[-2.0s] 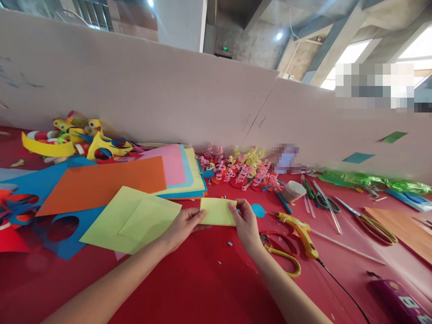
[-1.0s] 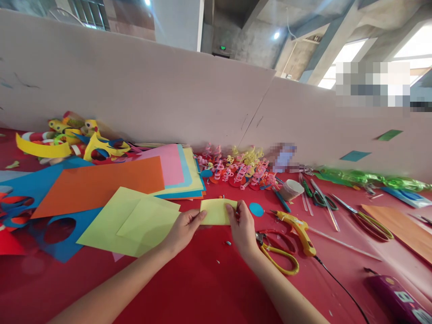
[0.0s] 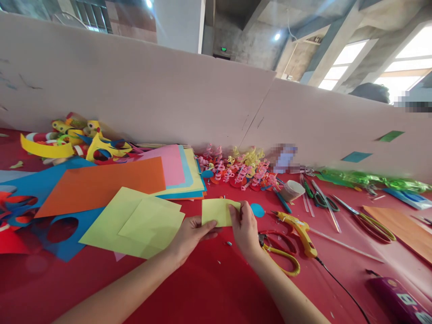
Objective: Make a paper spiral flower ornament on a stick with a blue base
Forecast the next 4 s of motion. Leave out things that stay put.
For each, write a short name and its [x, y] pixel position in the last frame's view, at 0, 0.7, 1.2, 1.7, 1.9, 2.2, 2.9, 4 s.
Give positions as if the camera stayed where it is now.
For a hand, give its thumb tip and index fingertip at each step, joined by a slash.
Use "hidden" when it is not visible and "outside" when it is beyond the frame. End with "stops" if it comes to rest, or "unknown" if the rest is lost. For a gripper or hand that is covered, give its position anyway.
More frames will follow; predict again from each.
small light yellow paper sheet: [219, 212] [213, 200] [214, 196] [217, 196] [217, 198] [218, 198] [214, 224] [210, 224]
left hand: [219, 221]/[221, 219] [213, 212]/[216, 208] [210, 210]/[212, 210] [212, 213]/[216, 210] [211, 213]/[214, 210] [211, 212]/[213, 206] [213, 216]/[215, 209] [201, 218]/[210, 202]
right hand: [232, 206]/[234, 212] [222, 208]/[212, 214] [231, 202]/[222, 204] [240, 197]/[227, 199] [245, 195]/[230, 199] [233, 200]/[230, 207] [221, 220]/[215, 215] [282, 248]/[289, 247]

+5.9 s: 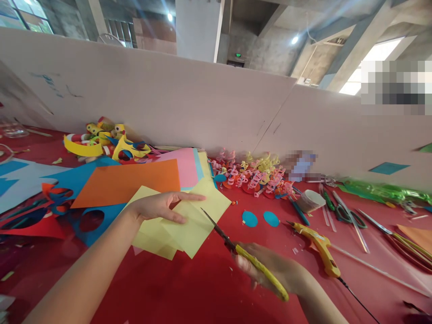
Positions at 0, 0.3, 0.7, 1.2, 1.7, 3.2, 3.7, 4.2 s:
small light yellow paper sheet: [197, 217] [197, 217] [196, 217] [196, 217] [193, 220] [199, 233] stops
left hand: [188, 222]/[204, 199] [187, 223]/[205, 199] [185, 222]/[203, 198] [183, 222]/[202, 198] [182, 226]/[203, 198] [186, 242]/[211, 206] stops

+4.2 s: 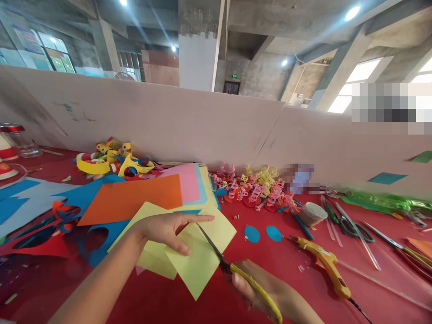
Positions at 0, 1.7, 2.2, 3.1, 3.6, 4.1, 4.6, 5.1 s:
small light yellow paper sheet: [200, 249] [198, 260] [180, 208] [168, 196] stops
small light yellow paper sheet: [159, 256] [159, 256] [159, 256] [172, 245] [215, 248] [224, 239] stops
scissors with yellow and red handles: hidden hidden [274, 253] [291, 266] stops
left hand: [189, 259]/[214, 219] [190, 256]/[213, 223] [181, 205]/[185, 192] [185, 252]/[195, 232] [219, 223]/[218, 220] [216, 228]/[217, 228] [218, 234]/[220, 228] [217, 235]/[219, 222]

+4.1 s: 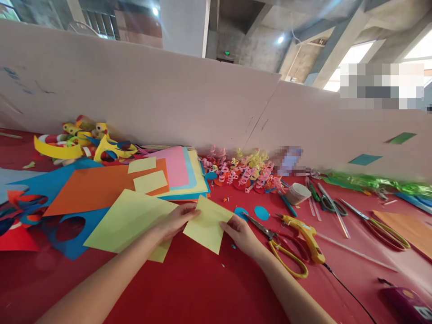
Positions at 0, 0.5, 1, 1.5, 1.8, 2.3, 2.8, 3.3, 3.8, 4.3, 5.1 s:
small light yellow paper sheet: [208, 223] [209, 225] [209, 223] [209, 223] [209, 225] [209, 225] [208, 230] [211, 247] [213, 255] [209, 243] [216, 229]
left hand: [204, 212]/[205, 212] [205, 218]/[208, 212] [204, 219]/[207, 206] [205, 219]/[207, 207] [205, 220]/[206, 214] [203, 213]/[204, 217] [203, 217]/[204, 221] [209, 229]/[207, 235] [211, 233]/[207, 240] [204, 223]/[205, 229] [208, 222]/[211, 221]
right hand: [220, 224]/[213, 217] [227, 219]/[218, 211] [220, 223]/[224, 211] [218, 224]/[224, 211] [218, 225]/[223, 211] [219, 225]/[223, 210] [219, 227]/[220, 212] [214, 232]/[212, 230] [215, 231]/[215, 237] [221, 224]/[224, 230] [222, 219]/[215, 226]

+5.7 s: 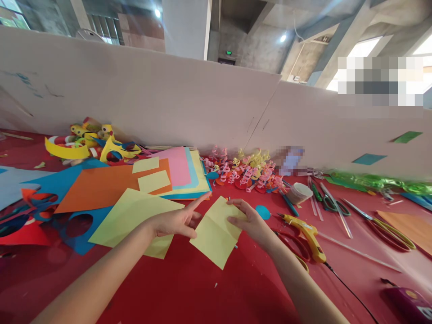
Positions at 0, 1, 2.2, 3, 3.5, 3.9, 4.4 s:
small light yellow paper sheet: [218, 231] [193, 205] [184, 214] [187, 222] stops
scissors with yellow and red handles: [286, 244] [273, 238] [233, 242] [230, 244] [230, 244] [228, 243] [227, 243]
left hand: [200, 238]/[211, 196] [188, 203]/[198, 185] [176, 221]/[192, 189] [179, 228]/[199, 196] [180, 229]/[199, 196] [177, 228]/[196, 192] [177, 228]/[195, 192]
right hand: [228, 217]/[229, 204] [282, 247]/[283, 240] [232, 242]/[245, 261] [226, 250]/[239, 264] [226, 250]/[241, 262] [227, 250]/[243, 258] [228, 250]/[243, 256]

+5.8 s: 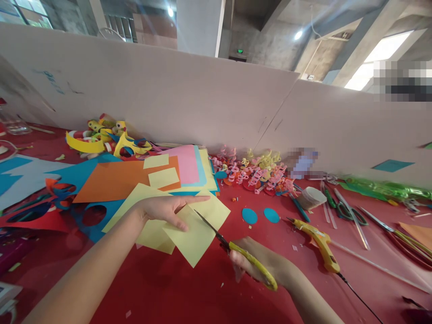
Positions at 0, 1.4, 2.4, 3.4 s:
small light yellow paper sheet: [196, 226] [196, 230] [199, 236] [186, 189]
scissors with yellow and red handles: [232, 247] [229, 248] [226, 249] [276, 237]
left hand: [187, 233]/[209, 199] [188, 234]/[210, 200] [190, 238]/[212, 202] [182, 192]/[187, 176]
right hand: [232, 253]/[242, 281] [230, 257]/[236, 275] [224, 260]/[235, 269] [274, 245]/[284, 247]

